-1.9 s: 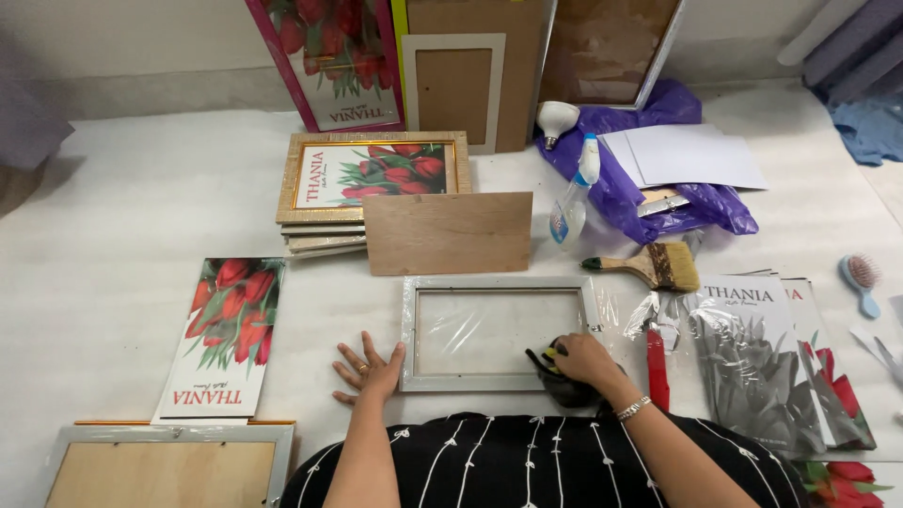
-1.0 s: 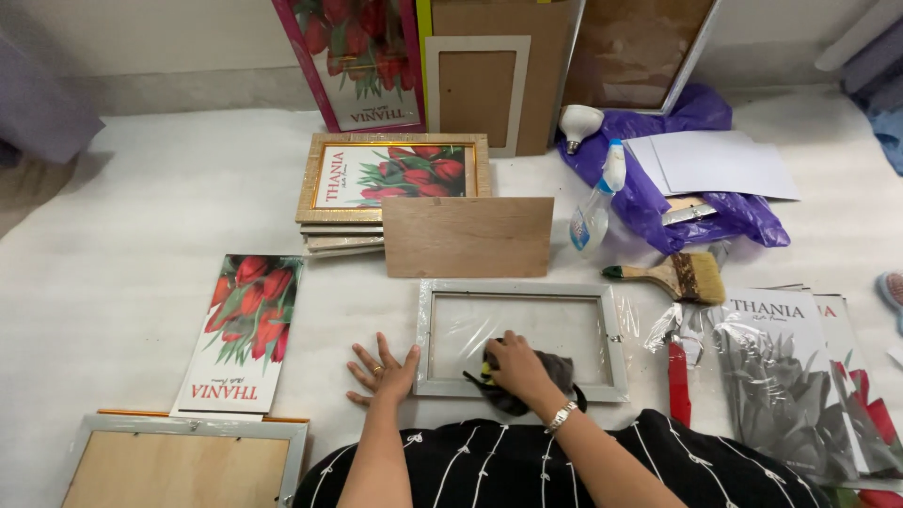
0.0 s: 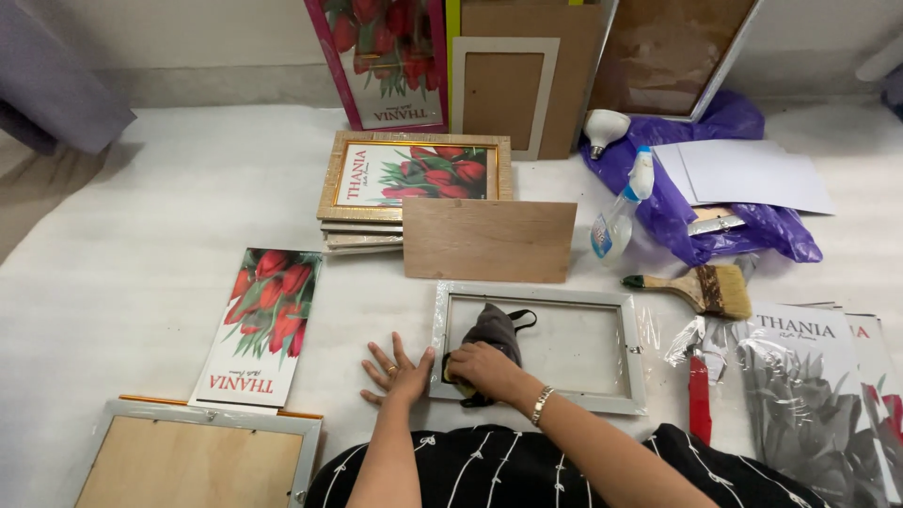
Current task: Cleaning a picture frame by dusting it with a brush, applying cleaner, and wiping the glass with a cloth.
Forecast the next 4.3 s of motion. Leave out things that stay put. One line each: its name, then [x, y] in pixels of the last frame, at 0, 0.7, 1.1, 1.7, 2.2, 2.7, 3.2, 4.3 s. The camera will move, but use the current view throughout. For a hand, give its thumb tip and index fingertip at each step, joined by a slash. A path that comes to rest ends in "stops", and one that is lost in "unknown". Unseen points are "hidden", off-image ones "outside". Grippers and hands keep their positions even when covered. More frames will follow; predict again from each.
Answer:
grey and yellow cleaning cloth: [484, 350] [491, 352] [581, 359] [486, 343] [487, 335] [603, 356] [483, 342] [474, 333]
left hand: [429, 347]/[392, 336] [428, 349]/[390, 337] [429, 350]/[391, 339] [431, 350]/[392, 340] [429, 350]/[389, 340] [429, 350]/[390, 341] [429, 348]/[390, 338] [494, 337]/[484, 313]
right hand: [457, 375]/[456, 373] [463, 368]/[447, 338] [579, 349]/[579, 319] [462, 339]/[452, 314] [460, 327]/[451, 304] [594, 343]/[604, 315] [452, 333]/[449, 315] [673, 380]/[669, 369]

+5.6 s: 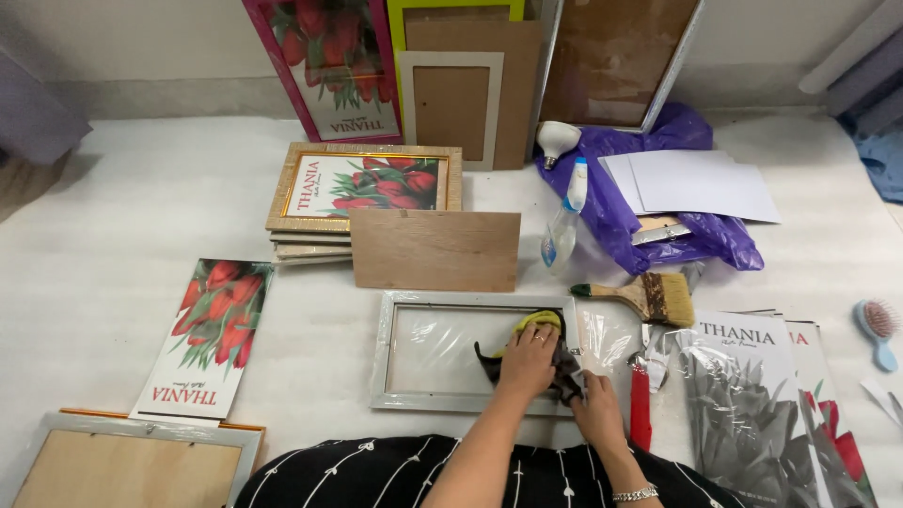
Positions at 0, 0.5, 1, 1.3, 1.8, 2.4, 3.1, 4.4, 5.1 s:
grey and yellow cleaning cloth: [533, 353] [419, 341] [421, 340] [448, 344] [479, 350] [504, 346] [517, 363] [528, 366] [455, 367]
left hand: [550, 365]/[552, 329] [438, 340]/[417, 319] [445, 334]/[415, 312] [469, 341]/[437, 311] [501, 341]/[470, 313] [519, 347]/[525, 323] [534, 356]/[530, 328] [543, 368]/[551, 364] [467, 363]/[471, 362]

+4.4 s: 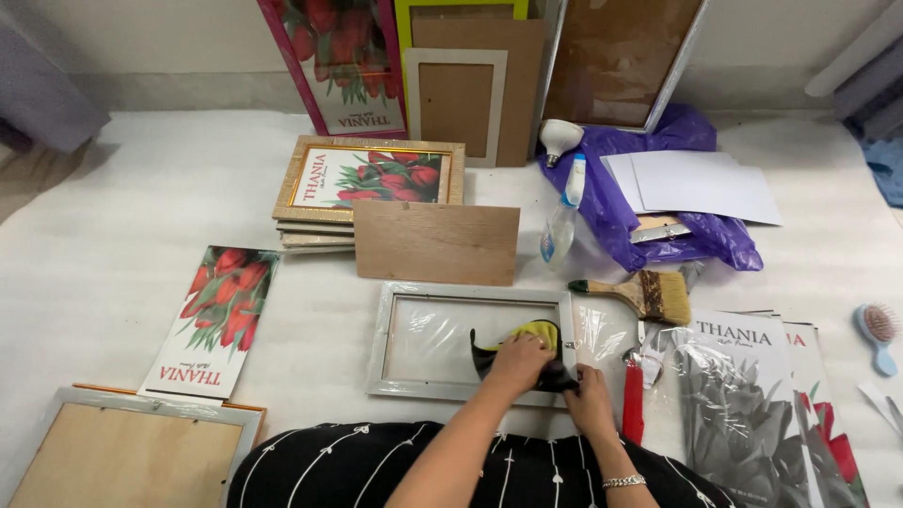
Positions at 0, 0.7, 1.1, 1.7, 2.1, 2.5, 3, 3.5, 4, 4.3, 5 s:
grey and yellow cleaning cloth: [525, 357] [453, 356] [504, 354] [405, 357] [517, 360] [438, 357] [451, 351] [474, 348] [451, 338] [530, 346] [432, 333]
left hand: [540, 359]/[548, 356] [465, 353]/[469, 351] [524, 350]/[529, 346] [422, 355]/[429, 351] [557, 362]/[554, 363] [448, 351]/[458, 350] [464, 350]/[480, 340] [491, 351]/[498, 333] [467, 320]/[462, 314] [552, 336]/[547, 315] [502, 330]/[498, 311]

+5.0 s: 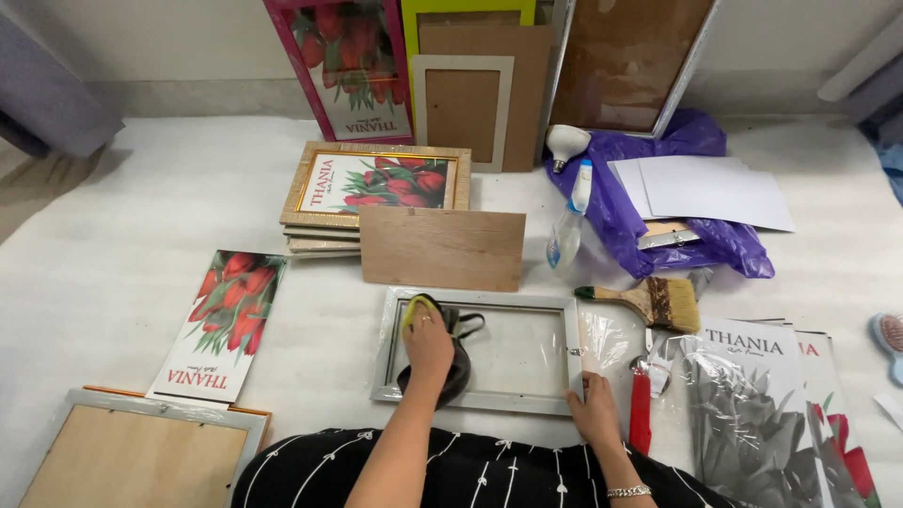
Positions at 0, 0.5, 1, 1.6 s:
grey and yellow cleaning cloth: [433, 349] [457, 354] [528, 366] [467, 369]
left hand: [504, 346]/[500, 327] [496, 343]/[487, 324] [539, 361]/[549, 344] [479, 345]/[466, 332]
right hand: [571, 420]/[586, 400] [570, 405]/[584, 386] stops

